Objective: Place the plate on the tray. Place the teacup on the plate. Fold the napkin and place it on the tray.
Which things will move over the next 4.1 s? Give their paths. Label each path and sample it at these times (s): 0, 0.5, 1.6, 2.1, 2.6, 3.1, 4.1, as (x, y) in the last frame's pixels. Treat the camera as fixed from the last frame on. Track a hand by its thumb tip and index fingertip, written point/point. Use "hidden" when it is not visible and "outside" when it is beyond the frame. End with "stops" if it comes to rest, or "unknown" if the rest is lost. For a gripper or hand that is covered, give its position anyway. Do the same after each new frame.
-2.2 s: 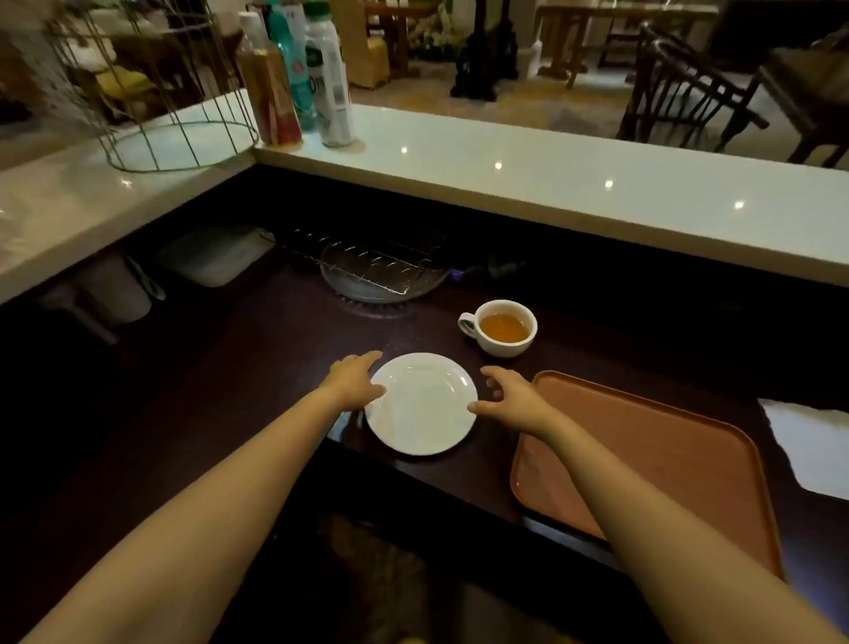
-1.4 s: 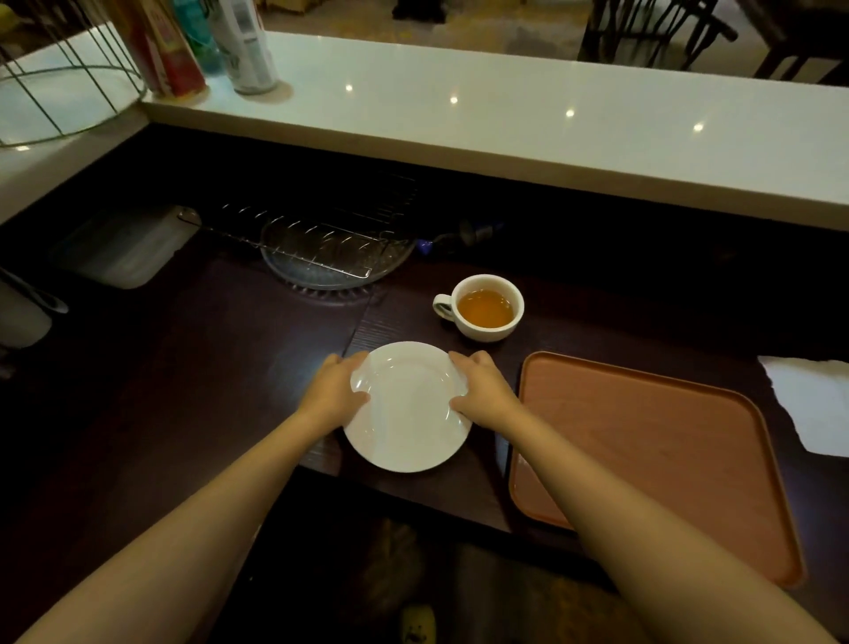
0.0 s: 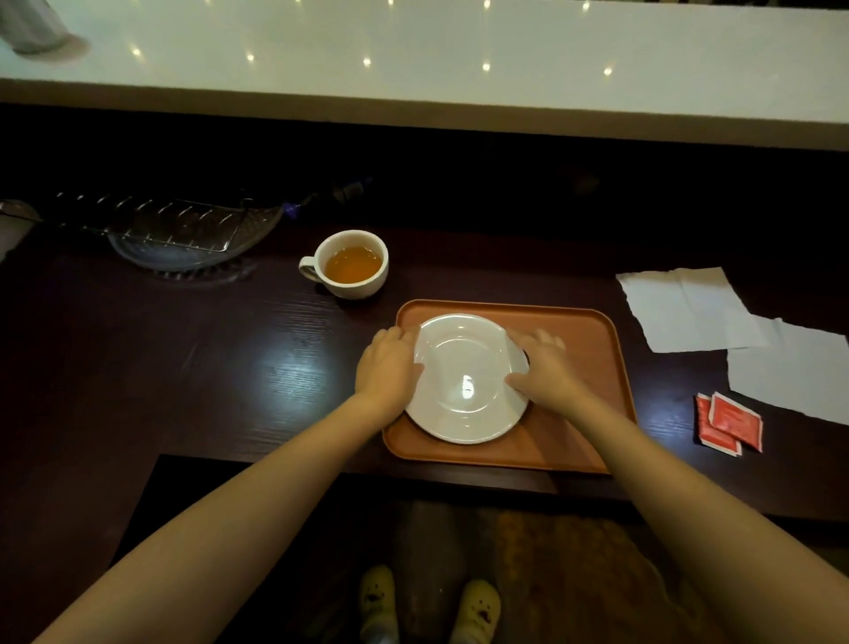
white teacup with tea: (353, 264) (353, 264) (392, 269) (459, 336) (474, 365) (475, 361) (470, 358)
left hand: (420, 357)/(414, 322) (349, 319)/(316, 260) (388, 311)/(367, 246) (469, 384)/(431, 312) (487, 412)/(442, 340) (492, 413)/(437, 318) (695, 326)/(698, 297)
right hand: (511, 375)/(509, 327) (410, 314)/(434, 252) (398, 306)/(420, 232) (473, 381)/(478, 293) (490, 408)/(491, 320) (493, 406)/(497, 316) (760, 320)/(768, 305)

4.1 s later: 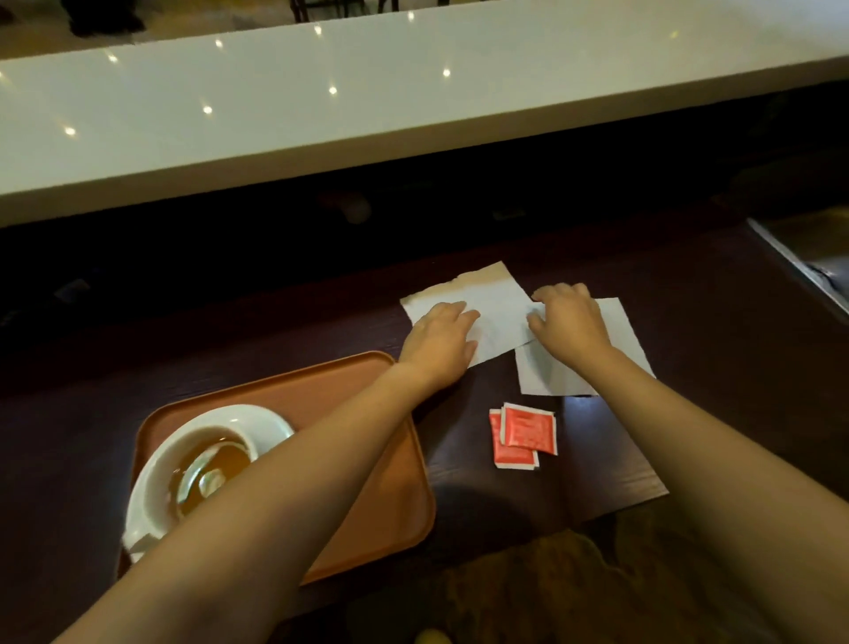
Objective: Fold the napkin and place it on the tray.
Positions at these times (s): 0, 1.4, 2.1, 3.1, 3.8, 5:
white paper napkin: (471, 312) (468, 332) (430, 335) (417, 328) (361, 432) (392, 426)
white paper napkin: (581, 349) (581, 349) (581, 349) (581, 349) (581, 349) (550, 333)
left hand: (473, 338)/(473, 305) (477, 358)/(463, 317) (407, 272)/(420, 257) (393, 334)/(388, 324) (349, 467)/(324, 435) (547, 351)/(539, 311)
right hand: (533, 311)/(541, 291) (516, 301)/(511, 303) (436, 351)/(446, 322) (431, 285)/(433, 278) (349, 378)/(338, 359) (599, 328)/(596, 303)

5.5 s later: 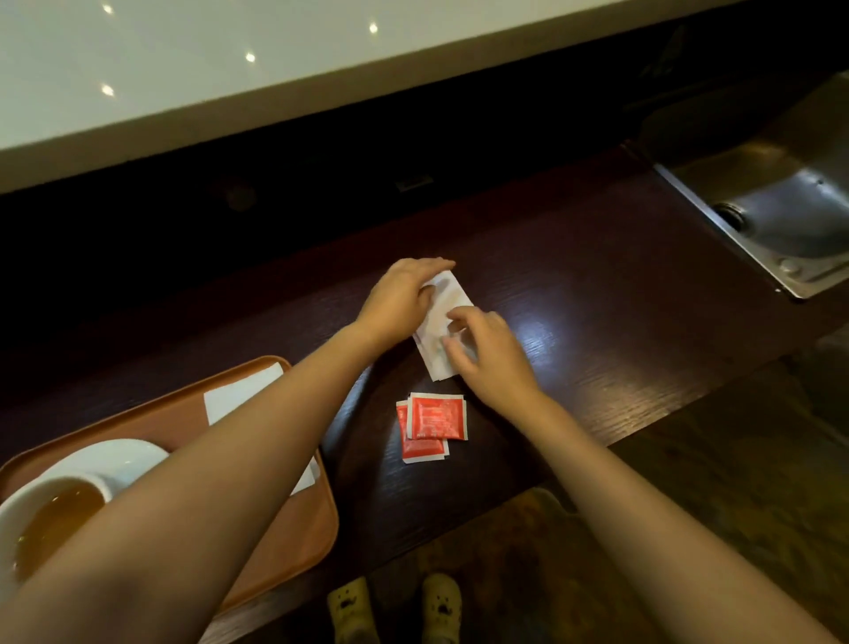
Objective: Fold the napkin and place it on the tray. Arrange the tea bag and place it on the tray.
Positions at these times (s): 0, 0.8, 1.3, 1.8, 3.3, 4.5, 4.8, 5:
white paper napkin: (444, 323) (450, 300) (297, 359) (261, 436) stops
red tea bag packets: (431, 425) (431, 425) (431, 425) (431, 425) (422, 421) (302, 463) (263, 508) (270, 531)
left hand: (428, 284)/(449, 255) (438, 295)/(431, 283) (271, 371)/(262, 348) (239, 478)/(209, 440) (388, 424)/(387, 389) (301, 488)/(271, 419) (265, 532)/(241, 469) (273, 550)/(252, 493)
right hand: (443, 338)/(447, 316) (475, 290)/(486, 274) (312, 320)/(310, 313) (267, 393)/(264, 370) (417, 450)/(447, 421) (313, 492)/(286, 432) (269, 543)/(238, 473) (262, 557)/(244, 497)

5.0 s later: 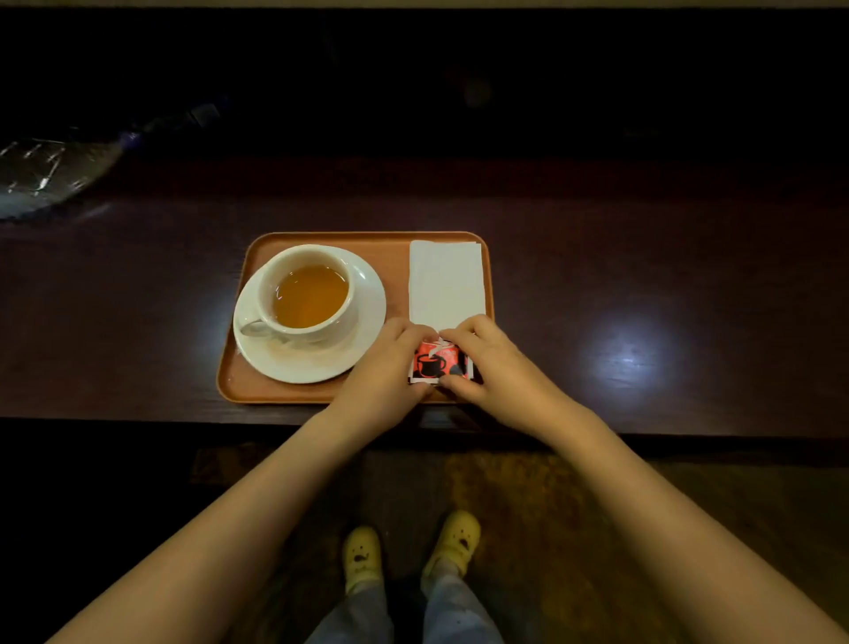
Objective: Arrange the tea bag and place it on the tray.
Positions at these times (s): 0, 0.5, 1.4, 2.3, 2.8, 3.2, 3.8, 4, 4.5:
white teacup with tea: (308, 293) (308, 293) (308, 293) (308, 293) (306, 292) (303, 292) (320, 291) (323, 290) (328, 285)
left hand: (441, 376)/(438, 328) (438, 388)/(434, 333) (427, 331)/(425, 287) (360, 311)/(349, 244) (280, 351)/(244, 296) (252, 334)/(244, 281) (253, 268)/(275, 256) (258, 264)/(281, 257) (269, 262)/(287, 248)
right hand: (437, 374)/(434, 327) (444, 378)/(450, 329) (483, 328)/(482, 301) (415, 296)/(423, 240) (329, 324)/(328, 257) (316, 328)/(336, 263) (361, 337)/(375, 311) (365, 341)/(378, 311) (368, 334)/(386, 308)

